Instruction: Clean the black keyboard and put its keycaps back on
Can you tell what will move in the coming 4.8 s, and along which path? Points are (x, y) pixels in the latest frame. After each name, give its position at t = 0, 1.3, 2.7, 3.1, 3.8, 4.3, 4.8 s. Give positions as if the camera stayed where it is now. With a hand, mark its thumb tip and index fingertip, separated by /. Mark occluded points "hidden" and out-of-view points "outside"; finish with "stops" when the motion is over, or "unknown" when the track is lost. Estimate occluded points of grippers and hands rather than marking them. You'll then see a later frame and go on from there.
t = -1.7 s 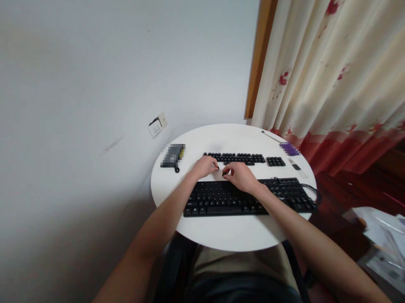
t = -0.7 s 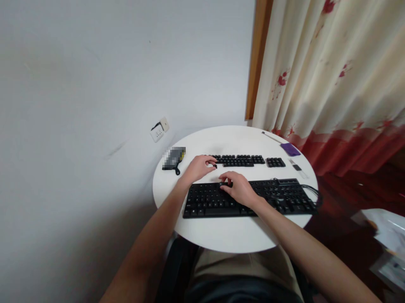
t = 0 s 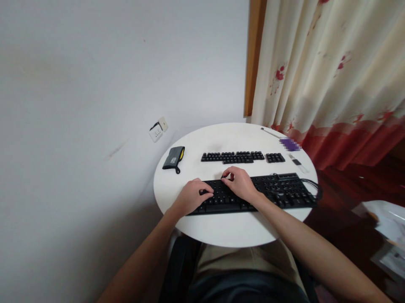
black keycap: (223, 178) (218, 197) (219, 199) (219, 199) (218, 198) hidden hidden
left hand: (211, 194)/(213, 194) (212, 201)/(216, 197) (214, 202)/(216, 197) (214, 202)/(216, 197) (214, 203)/(216, 199) (216, 206)/(217, 197) (215, 210)/(212, 197)
right hand: (224, 179)/(224, 178) (220, 197)/(219, 197) (220, 198)/(223, 203) (220, 197)/(225, 204) (220, 197)/(225, 204) (226, 196)/(219, 199) (222, 197)/(217, 201)

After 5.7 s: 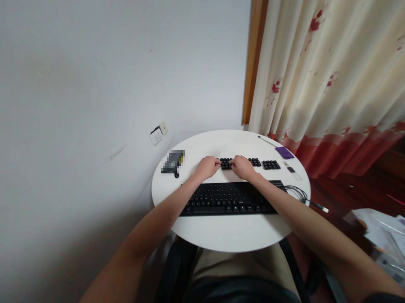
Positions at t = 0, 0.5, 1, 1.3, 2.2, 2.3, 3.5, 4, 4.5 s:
black keycap: (221, 167) (221, 170) (221, 172) (208, 185) (210, 199) (210, 199) (211, 200) hidden hidden
black keycap: hidden (225, 170) (226, 174) (222, 183) (218, 194) (218, 193) (215, 198) stops
left hand: (220, 166)/(222, 166) (222, 170)/(223, 171) (220, 173)/(222, 171) (208, 186)/(209, 185) (210, 199)/(213, 199) (210, 199)/(213, 199) (209, 205)/(214, 201) stops
right hand: (234, 165)/(230, 166) (227, 171)/(227, 172) (227, 175)/(226, 176) (222, 184)/(221, 185) (219, 196)/(218, 195) (219, 196)/(217, 195) (217, 198)/(214, 201) (216, 201)/(215, 203) (216, 200)/(217, 205)

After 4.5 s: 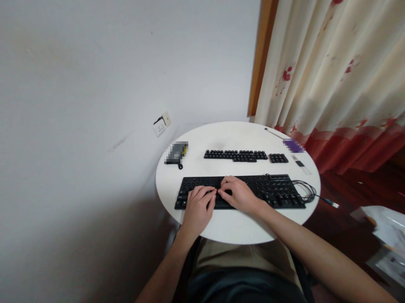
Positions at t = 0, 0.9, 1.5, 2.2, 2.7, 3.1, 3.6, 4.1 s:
left hand: (214, 197)/(218, 193) (213, 197)/(218, 194) (214, 197)/(218, 195) (216, 200)/(219, 193) (214, 192)/(219, 190) (234, 147)/(236, 150) (234, 157)/(237, 156) (233, 160)/(236, 158)
right hand: (220, 192)/(221, 197) (220, 192)/(222, 196) (220, 193)/(225, 199) (219, 189)/(224, 197) (225, 179)/(228, 190) (228, 177)/(233, 187) (233, 175)/(232, 181) (243, 160)/(239, 160)

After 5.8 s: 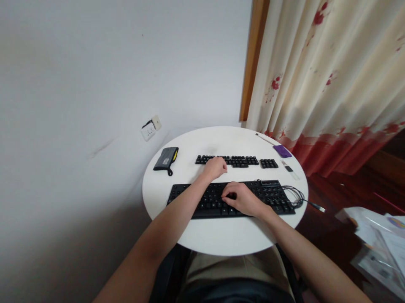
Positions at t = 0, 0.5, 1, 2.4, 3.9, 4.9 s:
black keycap: (226, 169) (225, 165) (216, 197) (218, 199) (219, 200) hidden
left hand: (225, 170)/(227, 171) (225, 166)/(225, 166) (215, 198)/(217, 198) (217, 202)/(220, 202) stops

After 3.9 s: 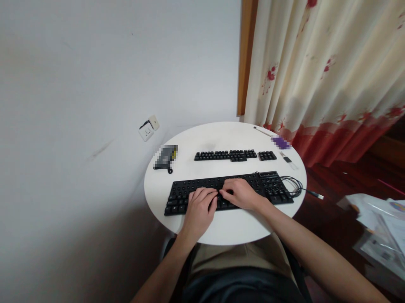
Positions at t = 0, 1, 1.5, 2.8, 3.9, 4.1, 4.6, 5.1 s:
black keycap: hidden hidden (235, 159) (232, 159) (232, 164) (232, 164) (228, 160) (225, 188)
black keycap: hidden hidden hidden (238, 159) (232, 187) (232, 189) stops
left hand: (215, 198)/(219, 195) (214, 197)/(219, 195) (223, 152)/(226, 152) (231, 163)/(235, 160) (232, 165)/(233, 166) (232, 165)/(233, 165) (228, 161)/(229, 161) (224, 191)/(226, 190)
right hand: (222, 192)/(228, 198) (222, 190)/(227, 197) (222, 191)/(226, 196) (240, 162)/(237, 160) (234, 187)/(232, 189) (233, 190)/(232, 191) (232, 193)/(231, 195) (233, 191)/(233, 196)

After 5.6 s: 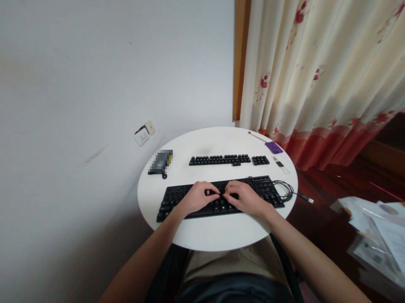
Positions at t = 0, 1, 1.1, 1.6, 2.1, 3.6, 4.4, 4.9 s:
left hand: (218, 196)/(220, 195) (221, 202)/(222, 201) (220, 202)/(223, 202) (219, 203)/(223, 199) (223, 206)/(224, 201) (224, 184)/(227, 183) (236, 167)/(236, 167) (237, 169)/(239, 165)
right hand: (226, 196)/(226, 200) (226, 196)/(227, 202) (226, 197)/(229, 203) (226, 197)/(230, 204) (226, 198)/(232, 205) (256, 189)/(255, 195) stops

